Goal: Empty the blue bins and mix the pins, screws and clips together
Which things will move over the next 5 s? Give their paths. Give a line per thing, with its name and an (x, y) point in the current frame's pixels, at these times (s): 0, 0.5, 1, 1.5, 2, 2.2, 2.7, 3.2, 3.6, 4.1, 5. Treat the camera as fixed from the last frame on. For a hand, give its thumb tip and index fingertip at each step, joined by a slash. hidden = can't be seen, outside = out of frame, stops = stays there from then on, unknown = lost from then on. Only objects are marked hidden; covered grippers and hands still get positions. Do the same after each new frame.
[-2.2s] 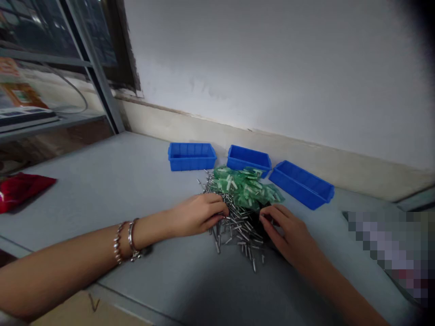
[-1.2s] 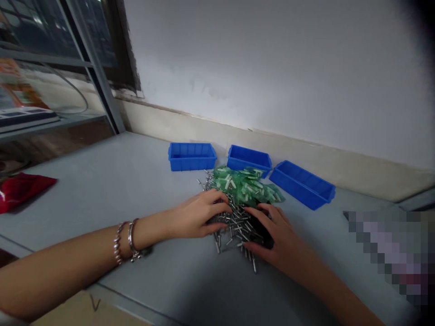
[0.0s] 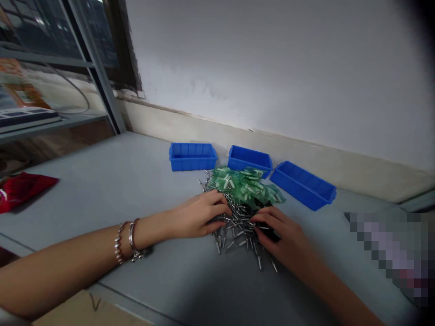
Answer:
right hand: (260, 225)/(251, 222) (263, 222)/(256, 220) (251, 239)/(245, 219) (262, 228)/(249, 222) (262, 219)/(257, 217) (262, 216)/(260, 214) (260, 219)/(258, 215) (260, 217)/(256, 216) (256, 221)/(248, 219) (255, 232)/(251, 216) (273, 245)/(258, 220)

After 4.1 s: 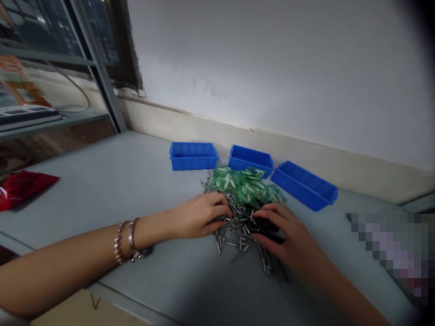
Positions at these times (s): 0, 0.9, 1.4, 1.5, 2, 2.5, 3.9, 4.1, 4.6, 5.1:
left hand: (224, 225)/(232, 219) (225, 225)/(233, 220) (224, 224)/(231, 220) (224, 224)/(232, 219) (224, 224)/(232, 218) (225, 224)/(232, 220) (224, 263)/(244, 226) (226, 254)/(245, 226) (228, 247)/(245, 227) (227, 245)/(243, 226)
right hand: (255, 232)/(252, 216) (274, 245)/(259, 221) (260, 231)/(249, 217) (258, 231)/(248, 216) (259, 224)/(252, 214) (256, 221)/(251, 204) (249, 280)/(241, 215) (247, 254)/(240, 216) (250, 239)/(243, 218) (228, 265)/(227, 228)

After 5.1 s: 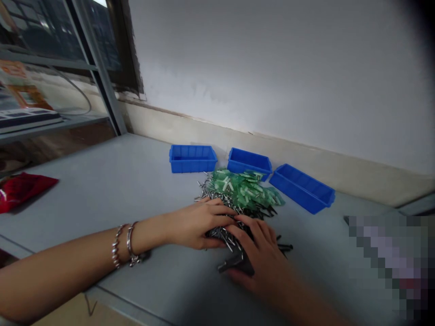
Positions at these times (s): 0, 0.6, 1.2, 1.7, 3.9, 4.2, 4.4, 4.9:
left hand: (226, 248)/(241, 229) (227, 241)/(239, 227) (228, 240)/(235, 230) (228, 240)/(235, 230) (193, 174)/(202, 165) (181, 166)/(194, 156) (181, 166)/(192, 157) (183, 173)/(199, 164)
right hand: (227, 268)/(225, 230) (244, 234)/(241, 222) (246, 234)/(241, 231) (249, 230)/(244, 231) unknown

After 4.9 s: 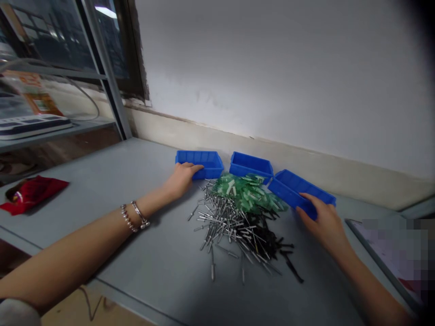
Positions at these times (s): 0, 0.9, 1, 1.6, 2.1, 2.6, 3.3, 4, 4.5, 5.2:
left hand: (187, 176)/(202, 167) (191, 179)/(205, 171) (190, 179)/(205, 170) (196, 171)/(204, 168) (219, 199)/(220, 184) (223, 206)/(224, 190) (228, 223)/(227, 196) (231, 241)/(230, 200) (231, 240)/(228, 199) (232, 253)/(245, 215)
right hand: (299, 207)/(299, 194) (302, 207)/(299, 199) (302, 207)/(299, 198) (300, 207)/(298, 198) (298, 207)/(297, 198) (297, 208)/(298, 198) (297, 206)/(302, 196) (256, 228)/(255, 229) (253, 242)/(252, 231) (254, 238)/(266, 242)

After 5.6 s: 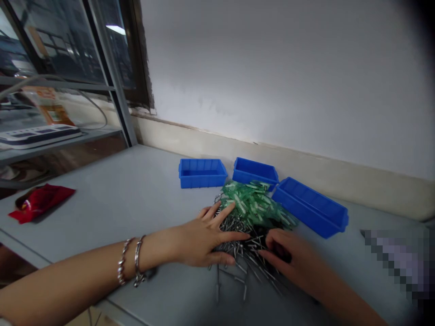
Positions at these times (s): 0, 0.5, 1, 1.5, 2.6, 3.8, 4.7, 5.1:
left hand: (238, 268)/(249, 236) (237, 267)/(249, 236) (236, 266)/(248, 232) (237, 264)/(245, 224) (234, 261)/(243, 226) (228, 231)/(237, 219) (227, 224)/(228, 221) (230, 234)/(230, 229)

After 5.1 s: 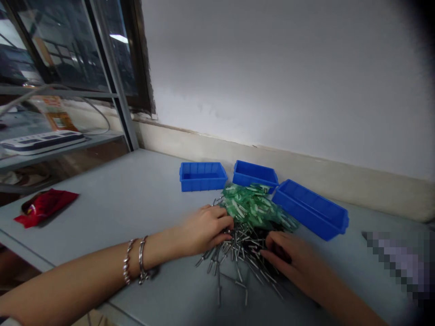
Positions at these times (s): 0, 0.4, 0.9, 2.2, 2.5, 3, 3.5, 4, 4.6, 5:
left hand: (231, 237)/(230, 232) (234, 248)/(234, 241) (232, 247)/(234, 241) (229, 228)/(232, 228) (230, 226)/(233, 227) (229, 226)/(233, 229) (232, 227)/(235, 226) (232, 229)/(231, 222) (228, 224)/(227, 219) (228, 223)/(229, 223)
right hand: (262, 250)/(273, 258) (263, 251)/(274, 259) (266, 248)/(271, 258) (280, 227)/(281, 232) (279, 230)/(276, 232) (282, 228)/(281, 232) (282, 232)/(282, 239) (277, 233)/(278, 239) (274, 238)/(272, 242) (269, 238)/(267, 243)

